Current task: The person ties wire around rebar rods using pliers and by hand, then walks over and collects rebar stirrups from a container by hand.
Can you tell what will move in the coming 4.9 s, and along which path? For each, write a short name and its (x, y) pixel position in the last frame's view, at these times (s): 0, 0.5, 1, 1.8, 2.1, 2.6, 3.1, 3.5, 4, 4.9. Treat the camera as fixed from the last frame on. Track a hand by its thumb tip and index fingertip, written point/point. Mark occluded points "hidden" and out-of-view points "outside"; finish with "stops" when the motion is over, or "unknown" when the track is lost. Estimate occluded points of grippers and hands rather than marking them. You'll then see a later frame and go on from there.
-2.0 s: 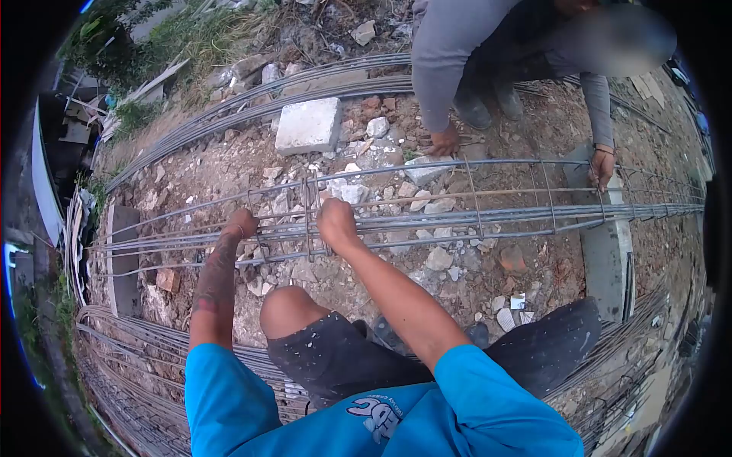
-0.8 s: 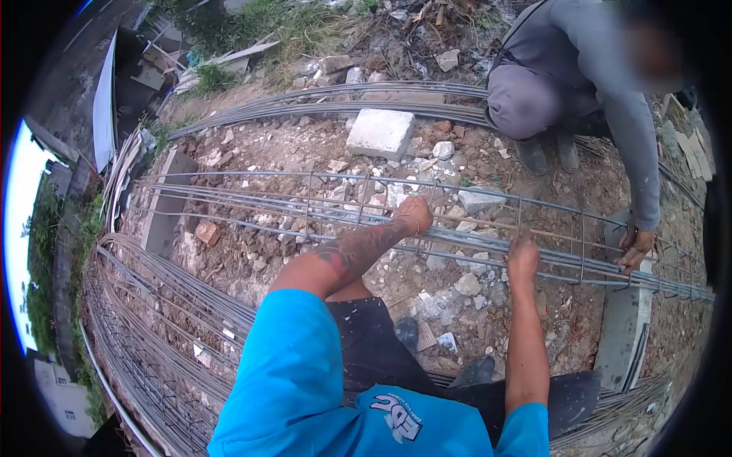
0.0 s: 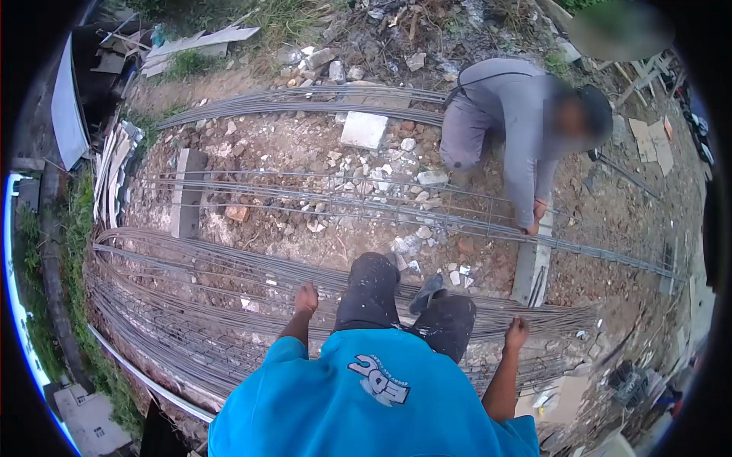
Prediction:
left hand: (316, 289)/(312, 287) (390, 257)/(382, 262) (515, 317)/(505, 307) (581, 326)/(578, 322) (633, 338)/(631, 336) (650, 329)/(647, 333) (658, 374)/(655, 375) (645, 384)/(644, 380) (633, 415)/(631, 413) (634, 415)/(633, 417)
right hand: (515, 320)/(515, 319) (447, 407)/(443, 406) (469, 449)/(467, 446) (542, 437)/(540, 435) (564, 423)/(561, 421) (606, 400)/(601, 402) (661, 376)/(658, 373) (626, 419)/(626, 416) (600, 440)/(599, 438) (635, 423)/(635, 422)

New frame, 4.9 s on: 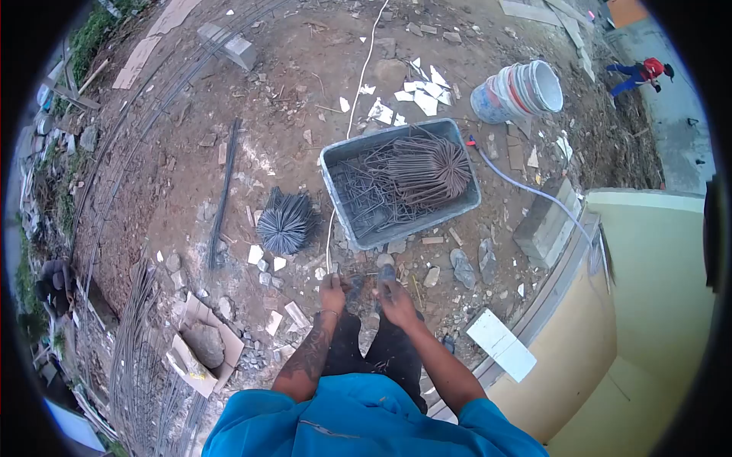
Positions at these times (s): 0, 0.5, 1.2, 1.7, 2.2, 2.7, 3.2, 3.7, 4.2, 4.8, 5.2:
bunch of rectangular rebar stirrups: hidden (366, 219) (340, 215) (319, 229) (337, 226) (326, 232) (325, 237) (337, 224) (349, 238) (328, 253) (327, 240)
rusty rebar stirrup: hidden hidden hidden (353, 189) (345, 219) hidden hidden hidden hidden hidden hidden
rusty rebar stirrup: hidden hidden hidden hidden hidden hidden (361, 202) (362, 229) hidden hidden hidden
grey rebar stirrup: hidden hidden hidden hidden hidden hidden hidden hidden hidden (346, 182) (374, 204)
left hand: (338, 279)/(346, 282) (314, 278)/(317, 286) (327, 229)/(336, 228) (320, 239)/(324, 235) (341, 234)/(346, 234) (332, 237)/(335, 235) (329, 239)/(330, 237) (339, 228)/(344, 231) (356, 249)/(359, 251) (334, 259)/(337, 260) (334, 246)/(338, 245)
right hand: (378, 292)/(385, 283) (368, 218)/(370, 215) (357, 203)/(360, 195) (363, 199)/(364, 200) (357, 240)/(351, 230) (360, 216)/(358, 206) (366, 215)/(364, 214) (382, 221)/(371, 218) (366, 219)/(361, 212) (356, 191)/(356, 190) (382, 210)/(379, 213)

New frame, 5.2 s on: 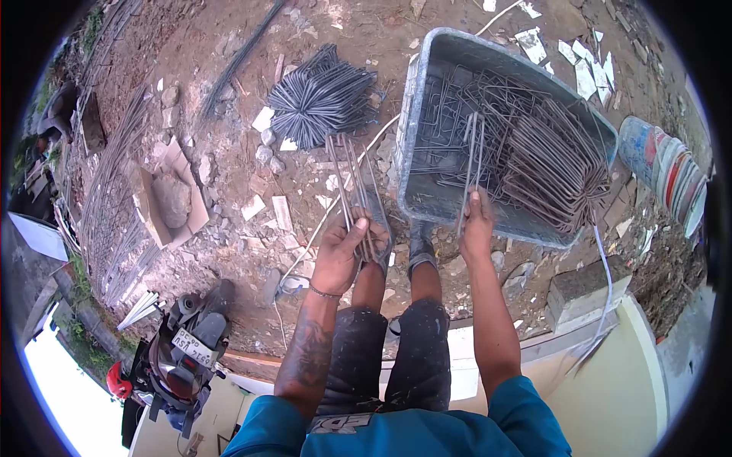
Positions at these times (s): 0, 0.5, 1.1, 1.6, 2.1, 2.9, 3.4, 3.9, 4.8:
bunch of rectangular rebar stirrups: (355, 197) (361, 216) (368, 223) (342, 199) (354, 194) (355, 196) (365, 191) (398, 184) (379, 179)
grey rebar stirrup: (472, 171) (395, 218) (383, 224) hidden hidden hidden hidden hidden hidden
grey rebar stirrup: hidden hidden hidden hidden hidden (452, 98) (443, 97) (475, 157) hidden
left hand: (362, 220)/(370, 217) (367, 241)/(374, 237) (358, 245)/(367, 246) (349, 223)/(350, 219) (356, 211)/(359, 210) (356, 214)/(357, 213) (365, 209)/(367, 208) (403, 209)/(406, 205) (388, 205)/(382, 198)
right hand: (478, 191)/(469, 189) (423, 222)/(414, 220) (413, 211)/(397, 205) (438, 129)/(450, 124) (431, 122)/(447, 111) (442, 121)/(453, 116) (444, 119)/(442, 115) (506, 195)/(509, 188) (449, 147)/(465, 144)

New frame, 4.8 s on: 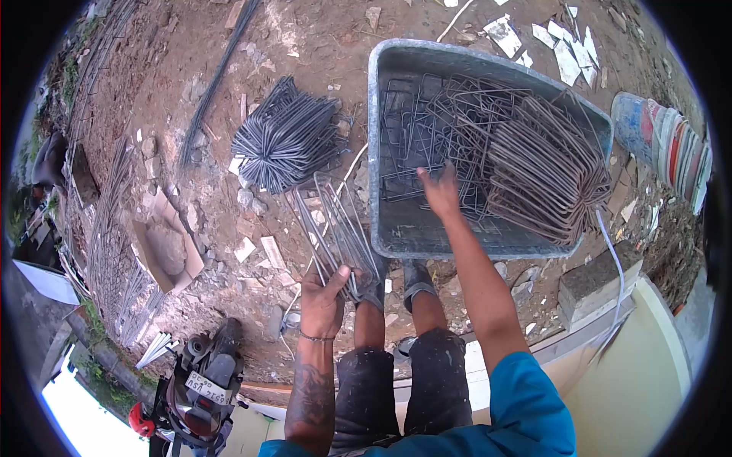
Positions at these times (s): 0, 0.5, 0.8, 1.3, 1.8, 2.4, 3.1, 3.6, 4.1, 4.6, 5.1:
bunch of rectangular rebar stirrups: (335, 238) (323, 245) (326, 255) (308, 274) (299, 305) (322, 339) (327, 272) (326, 268) (318, 282) (336, 280) (350, 297)
grey rebar stirrup: hidden (414, 149) (428, 176) (432, 165) (416, 266) (334, 336) hidden hidden hidden hidden hidden
grey rebar stirrup: hidden hidden hidden hidden hidden hidden (413, 151) (410, 137) (442, 173) (469, 294) (455, 359)
left hand: (347, 266)/(342, 256) (328, 278)/(330, 270) (332, 289)/(333, 280) (321, 310)/(324, 296) (312, 332)/(316, 316) (327, 368)/(335, 349) (334, 296)/(333, 286) (333, 297)/(335, 291) (326, 310)/(328, 302) (346, 313)/(347, 298) (361, 325)/(363, 312)
right hand: (422, 174)/(440, 165) (425, 137)/(416, 142) (456, 195)/(444, 196) (465, 205)/(451, 204) (499, 270)/(486, 258) (331, 316)/(327, 299) (400, 171)/(398, 164) (411, 163)/(416, 165) (449, 210)/(455, 229) (491, 335)/(502, 350) (484, 410)/(493, 411)

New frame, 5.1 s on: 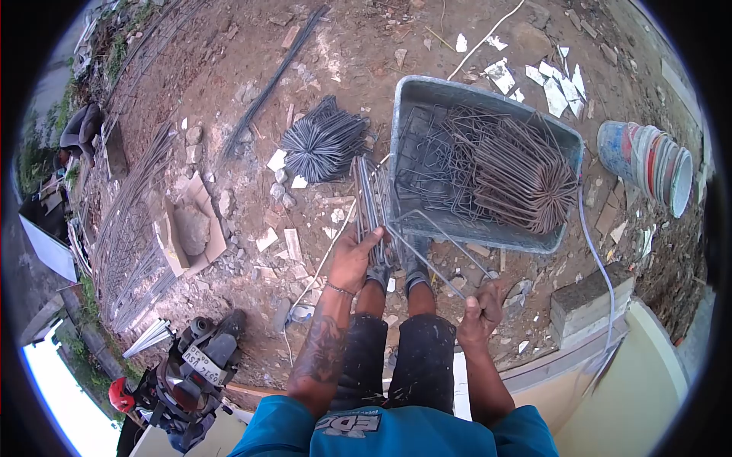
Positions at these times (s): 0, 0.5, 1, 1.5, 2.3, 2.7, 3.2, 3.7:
bunch of rectangular rebar stirrups: (375, 211) (384, 216) (391, 230) (368, 220) (396, 244) (345, 259) (342, 274) (322, 304)
grey rebar stirrup: hidden hidden hidden (442, 212) (412, 221) (423, 224) (393, 251) hidden
left hand: (381, 229)/(381, 227) (396, 241)/(391, 228) (401, 254)/(396, 238) (386, 253)/(385, 241) (412, 287)/(405, 271) (367, 282)/(363, 273) (362, 296)/(359, 285) (341, 324)/(337, 313)
right hand: (468, 297)/(477, 314) (450, 317)/(463, 328) (457, 264)/(463, 252) (453, 246)/(458, 245) (417, 186)/(422, 205) (458, 260)/(454, 252) (409, 298)/(405, 291) (342, 340)/(352, 334)

